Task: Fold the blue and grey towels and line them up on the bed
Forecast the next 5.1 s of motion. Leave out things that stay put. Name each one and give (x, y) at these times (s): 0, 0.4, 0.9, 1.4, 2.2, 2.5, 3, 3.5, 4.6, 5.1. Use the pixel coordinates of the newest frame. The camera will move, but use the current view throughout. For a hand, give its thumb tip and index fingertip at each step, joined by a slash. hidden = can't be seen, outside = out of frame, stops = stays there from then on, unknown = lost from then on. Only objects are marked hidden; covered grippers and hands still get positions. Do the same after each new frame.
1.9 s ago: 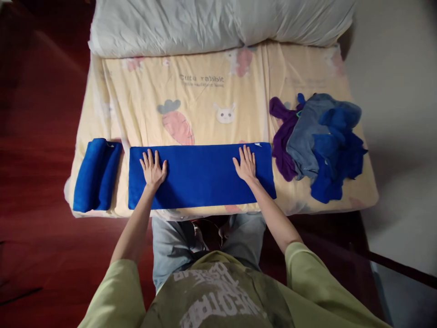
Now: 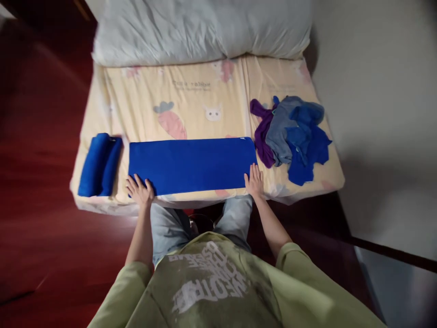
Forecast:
blue towel: (194, 166) (193, 166) (193, 166) (193, 166) (193, 166) (193, 166) (193, 167) (194, 163) (196, 143) (193, 158)
left hand: (147, 180)/(134, 174) (169, 223)/(166, 211) (167, 223)/(172, 220) (168, 223)/(171, 220) (185, 171)/(188, 170) (193, 141)/(194, 142) (196, 141)/(193, 146) (194, 134)/(192, 140) (55, 39)/(76, 77) (81, 86)/(83, 106)
right hand: (246, 174)/(251, 165) (242, 188)/(247, 177) (230, 204)/(228, 202) (198, 198)/(200, 195) (196, 189)/(195, 188) stops

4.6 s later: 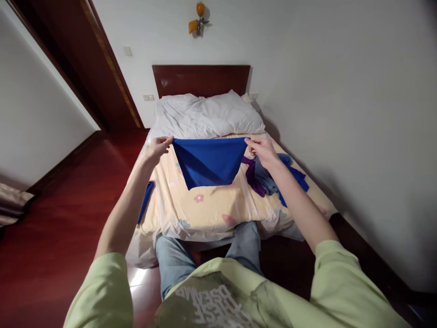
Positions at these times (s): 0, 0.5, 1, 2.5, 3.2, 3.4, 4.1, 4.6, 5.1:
blue towel: (210, 161) (208, 170) (206, 157) (207, 199) (207, 200) (207, 201) (207, 199) (207, 195) (207, 195)
left hand: (175, 136)/(172, 144) (174, 146)/(170, 153) (182, 136)/(179, 141) (188, 213)/(186, 218) (189, 178)/(189, 180) (188, 178)/(189, 180) (189, 179)/(187, 178) (200, 180)/(196, 175) (203, 191)/(201, 184)
right hand: (241, 138)/(247, 145) (239, 145)/(244, 148) (226, 134)/(231, 136) (231, 203)/(231, 205) (220, 178)/(218, 179) (221, 177)/(219, 178) (219, 176)/(220, 176) (211, 181)/(212, 176) (211, 187)/(212, 180)

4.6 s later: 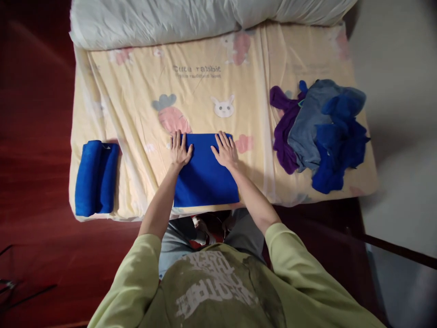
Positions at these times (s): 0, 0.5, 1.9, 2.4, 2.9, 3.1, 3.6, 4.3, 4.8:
blue towel: (205, 169) (205, 172) (205, 181) (206, 181) (207, 187) (207, 184) (207, 180) stops
left hand: (194, 146)/(186, 133) (198, 167)/(195, 153) (177, 220)/(184, 202) (180, 218)/(185, 204) (177, 217)/(183, 210) (176, 214)/(180, 208) (175, 204)/(176, 200) (175, 199)/(176, 198) (175, 198)/(175, 197)
right hand: (212, 148)/(215, 135) (212, 160)/(215, 146) (233, 209)/(225, 202) (234, 206)/(226, 201) (241, 215)/(232, 213) (241, 213)/(233, 209) (242, 201)/(238, 196) (240, 192)/(238, 190) (239, 190)/(238, 189)

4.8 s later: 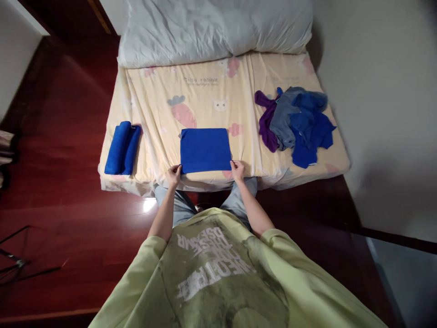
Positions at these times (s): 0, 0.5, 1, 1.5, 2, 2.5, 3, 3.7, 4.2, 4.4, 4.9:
left hand: (180, 166)/(181, 166) (182, 166)/(181, 167) (180, 165)/(181, 166) (181, 166)/(182, 165) (187, 174)/(189, 166) (180, 172)/(188, 164) (178, 178)/(184, 171) (178, 169)/(180, 169) stops
right hand: (231, 160)/(231, 162) (231, 160)/(230, 163) (230, 160)/(230, 163) (230, 161)/(230, 161) (231, 171)/(224, 165) (230, 168)/(222, 162) (233, 177)/(224, 171) (229, 165)/(230, 170) stops

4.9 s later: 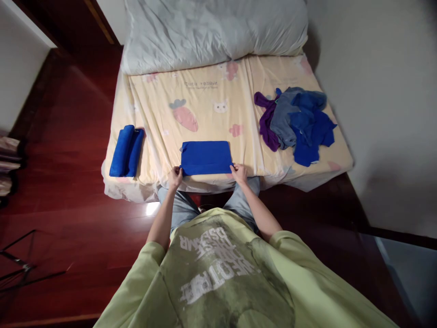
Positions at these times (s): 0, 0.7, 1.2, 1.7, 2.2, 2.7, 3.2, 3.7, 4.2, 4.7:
left hand: (181, 168)/(181, 169) (181, 169)/(181, 167) (185, 176)/(190, 165) (179, 177)/(186, 169) (179, 178)/(182, 172) (179, 171)/(180, 173) (180, 171)/(179, 171) (180, 171)/(177, 173) (181, 171)/(179, 175) (185, 177)/(188, 167)
right hand: (231, 165)/(231, 169) (231, 167)/(230, 164) (228, 173)/(224, 166) (234, 173)/(225, 168) (231, 176)/(225, 171) (229, 167)/(229, 170) (227, 165)/(229, 166) (227, 166)/(230, 165) (227, 166)/(230, 166) (228, 174)/(222, 167)

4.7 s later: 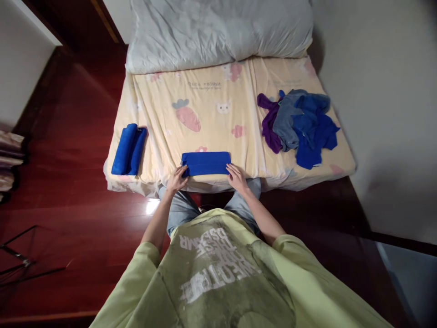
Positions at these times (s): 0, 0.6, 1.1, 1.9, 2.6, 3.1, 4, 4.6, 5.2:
blue towel: (206, 164) (206, 168) (205, 166) (205, 166) (206, 166) (199, 188) (146, 158) stops
left hand: (187, 176)/(189, 167) (179, 179)/(186, 172) (180, 169)/(181, 169) (180, 167)/(179, 166) (185, 169)/(188, 165) (183, 212)/(185, 204) (142, 181)/(147, 175) (142, 180)/(146, 173) (168, 208)/(172, 200)
right hand: (230, 175)/(224, 168) (234, 176)/(225, 171) (230, 166)/(229, 168) (228, 164)/(230, 162) (230, 168)/(221, 162) (222, 170)/(212, 172) (148, 135)/(147, 138) (151, 136)/(148, 137) (225, 190)/(226, 190)

